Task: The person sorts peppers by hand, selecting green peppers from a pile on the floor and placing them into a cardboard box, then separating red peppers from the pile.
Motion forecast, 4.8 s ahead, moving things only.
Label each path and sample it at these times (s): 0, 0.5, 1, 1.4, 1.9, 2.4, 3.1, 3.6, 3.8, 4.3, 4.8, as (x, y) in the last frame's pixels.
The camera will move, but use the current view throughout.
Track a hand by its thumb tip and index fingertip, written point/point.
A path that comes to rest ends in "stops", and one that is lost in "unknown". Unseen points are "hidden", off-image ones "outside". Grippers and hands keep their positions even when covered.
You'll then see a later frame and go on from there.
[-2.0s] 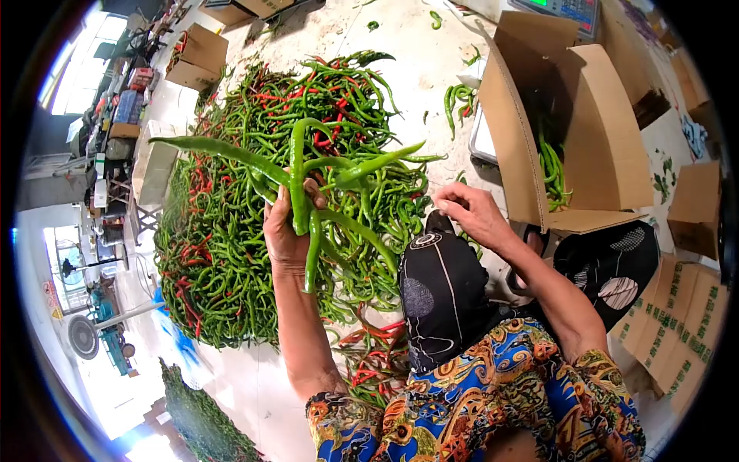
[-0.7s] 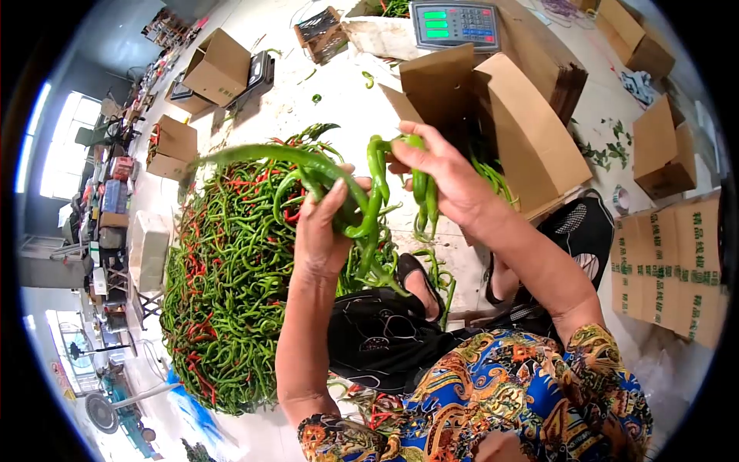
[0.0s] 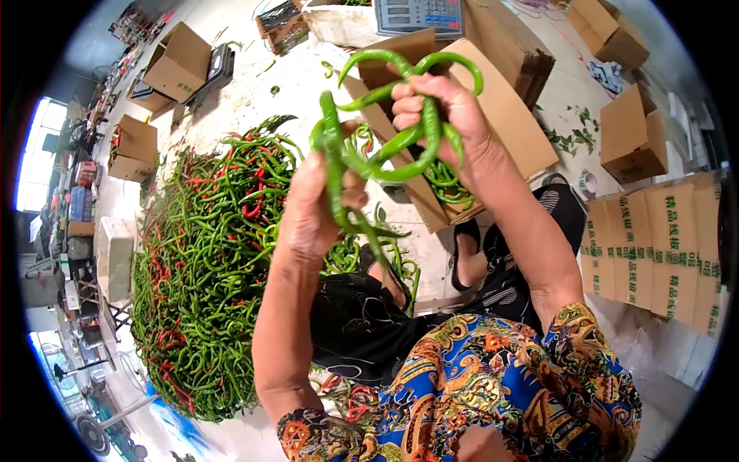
bunch of green peppers: (387, 133) (506, 96) (439, 112) (410, 163) hidden hidden hidden hidden hidden hidden hidden
small bunch of green peppers: hidden hidden hidden hidden hidden hidden (380, 231) (371, 217) (352, 217) (330, 210) (323, 211)
left hand: (312, 147)/(354, 131) (296, 154)/(316, 109) (378, 96)/(367, 88) (291, 239)/(293, 232) (313, 299)/(302, 294) (319, 251)/(313, 249) (280, 240)/(262, 225) (247, 259)/(239, 249) (249, 264)/(240, 247) (341, 239)/(305, 215) (288, 268)/(271, 238)
right hand: (417, 81)/(410, 80) (520, 83)/(480, 54) (462, 107)/(460, 77) (463, 183)/(446, 161) (429, 281)/(425, 279) (384, 256)/(383, 256) (368, 225)/(370, 231) (358, 217)/(359, 220) (339, 216)/(337, 218) (319, 224)/(323, 219) (310, 233)/(303, 214)

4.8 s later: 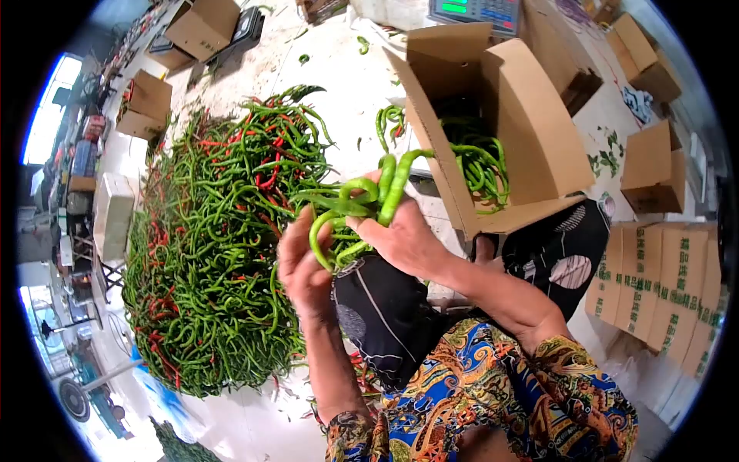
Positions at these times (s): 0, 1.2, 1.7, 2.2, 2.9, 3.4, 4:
bunch of green peppers: hidden hidden (317, 244) (299, 245) (266, 245) (245, 295) (275, 290)
left hand: (315, 254)/(298, 217) (328, 244)/(314, 230) (318, 257)/(319, 250) (318, 191)/(321, 189) (265, 256)/(266, 246) (246, 303)/(242, 293) (268, 298)/(285, 280)
right hand: (353, 219)/(347, 196) (378, 305)/(369, 294) (359, 284)/(355, 282) (361, 289)/(351, 278) (358, 281)/(352, 277) (329, 294)/(326, 293) (356, 281)/(351, 290)

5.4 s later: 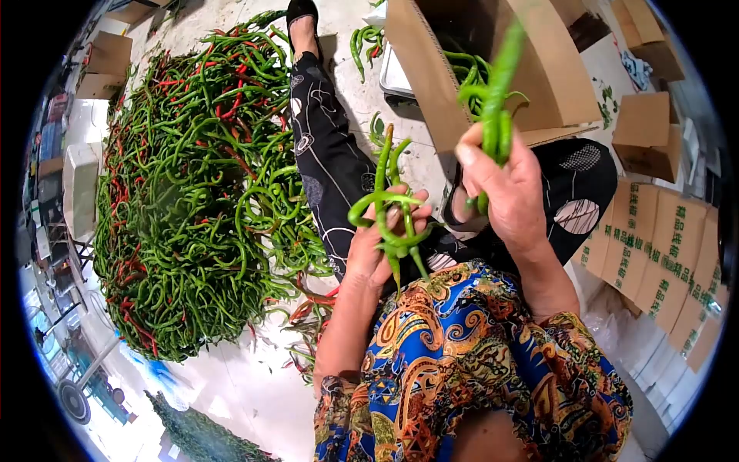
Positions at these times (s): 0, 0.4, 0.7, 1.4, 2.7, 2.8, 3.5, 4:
bunch of green peppers: (390, 210) (394, 207) (434, 199) (454, 190) (525, 173) (535, 174) (500, 175) (503, 168)
green pepper with orange tip: (382, 173) (381, 161) (388, 166) (406, 169) (278, 147) (354, 155) hidden hidden
left hand: (397, 209)/(403, 189) (403, 200)/(402, 176) (415, 197)/(400, 172) (408, 204)/(399, 177) (239, 138)/(252, 130) (328, 134)/(333, 130) (442, 126)/(450, 96) (428, 120)/(420, 108)
right hand: (465, 151)/(464, 145) (413, 242)/(414, 206) (461, 227)/(457, 205) (437, 216)/(441, 197) (537, 201)/(536, 178) (557, 204)/(551, 179) (514, 200)/(502, 179) (517, 197)/(497, 178)

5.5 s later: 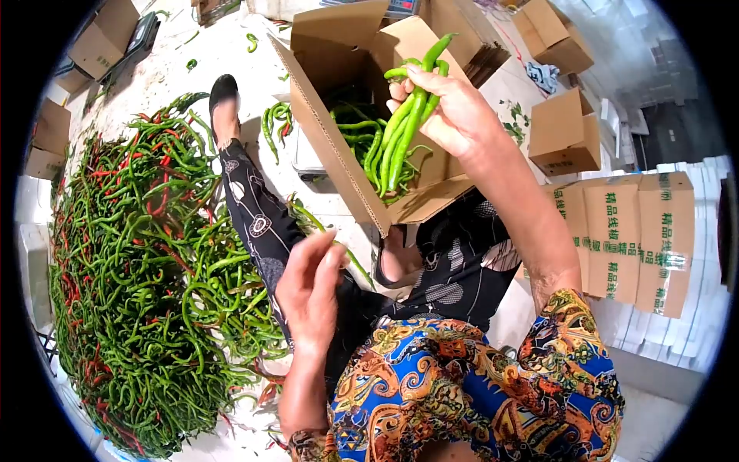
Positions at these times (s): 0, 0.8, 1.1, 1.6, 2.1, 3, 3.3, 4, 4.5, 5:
bunch of green peppers: (406, 121) (412, 104) (366, 142) hidden hidden hidden hidden hidden hidden hidden
bunch of long green peppers: hidden hidden hidden hidden (166, 316) (177, 277) (151, 312) (167, 341) (197, 356) (201, 354)
left hand: (334, 252)/(330, 236) (354, 263)/(342, 250) (343, 321)/(342, 304) (197, 314)/(176, 307) (174, 328)/(170, 325) (178, 285)/(170, 275) (146, 305)/(144, 297) (139, 338)/(138, 316) (168, 360)/(173, 336) (171, 348)/(174, 325)
right hand: (413, 69)/(406, 69) (420, 81)/(420, 68) (359, 91)/(368, 71) (316, 330)/(297, 321) (281, 322)/(274, 318) (272, 313)/(266, 311) (272, 318)/(265, 314) (253, 318)/(247, 312) (213, 315)/(203, 309) (238, 280)/(222, 266)

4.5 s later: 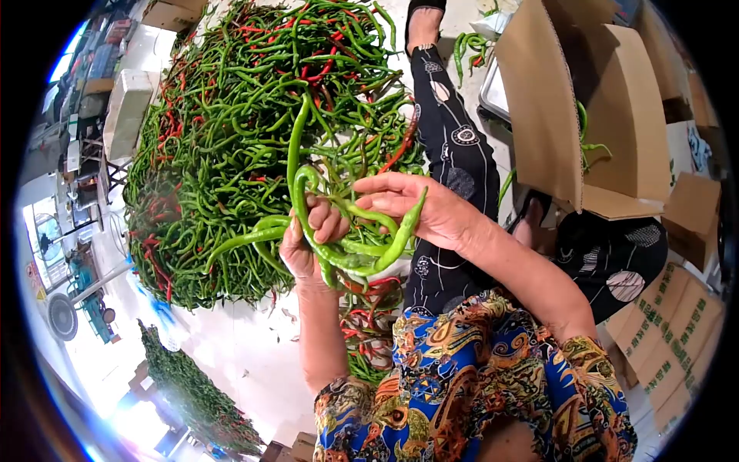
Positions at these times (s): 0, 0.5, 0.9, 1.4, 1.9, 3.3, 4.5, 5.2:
bunch of long green peppers: (329, 231) (337, 232) (359, 213) (395, 187) (543, 122) (688, 126) hidden hidden
left hand: (287, 222)/(307, 199) (302, 211)/(319, 188) (331, 185)/(363, 161) (419, 222)/(410, 177) (443, 265)/(450, 242) (629, 178)/(635, 168) (357, 263)/(358, 260) (383, 205)/(382, 198)
right hand: (380, 195)/(360, 185) (432, 174)/(412, 152) (382, 258)/(379, 186) (398, 237)/(398, 170) (586, 133)/(542, 92) (711, 151)/(688, 86) (580, 187)/(564, 162) (419, 252)/(408, 240)

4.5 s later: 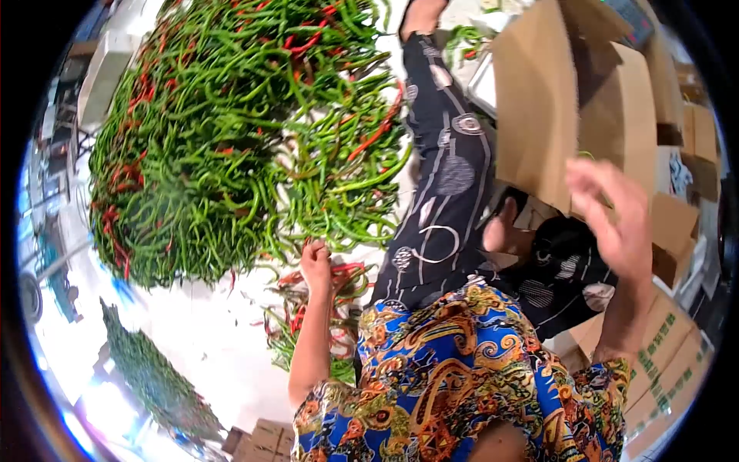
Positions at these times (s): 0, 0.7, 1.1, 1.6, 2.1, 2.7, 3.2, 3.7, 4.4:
long curved green pepper: hidden hidden hidden (374, 244) (360, 243) (362, 197) (386, 173) (398, 162) (392, 153)
left hand: (323, 248)/(324, 245) (357, 188)/(357, 181) (367, 227)/(356, 222) (345, 231)/(350, 237) (360, 236)/(372, 236) (348, 201)/(345, 208) (326, 198)/(331, 195) (339, 197)/(340, 185) (291, 135)/(292, 124)
right hand: (586, 193)/(574, 166) (401, 242)/(390, 229) (403, 236)/(392, 222) (388, 228)/(380, 216) (344, 223)/(351, 234) (347, 196)/(343, 198) (385, 161)/(364, 158) (381, 163)/(373, 160) (373, 160)/(367, 160)

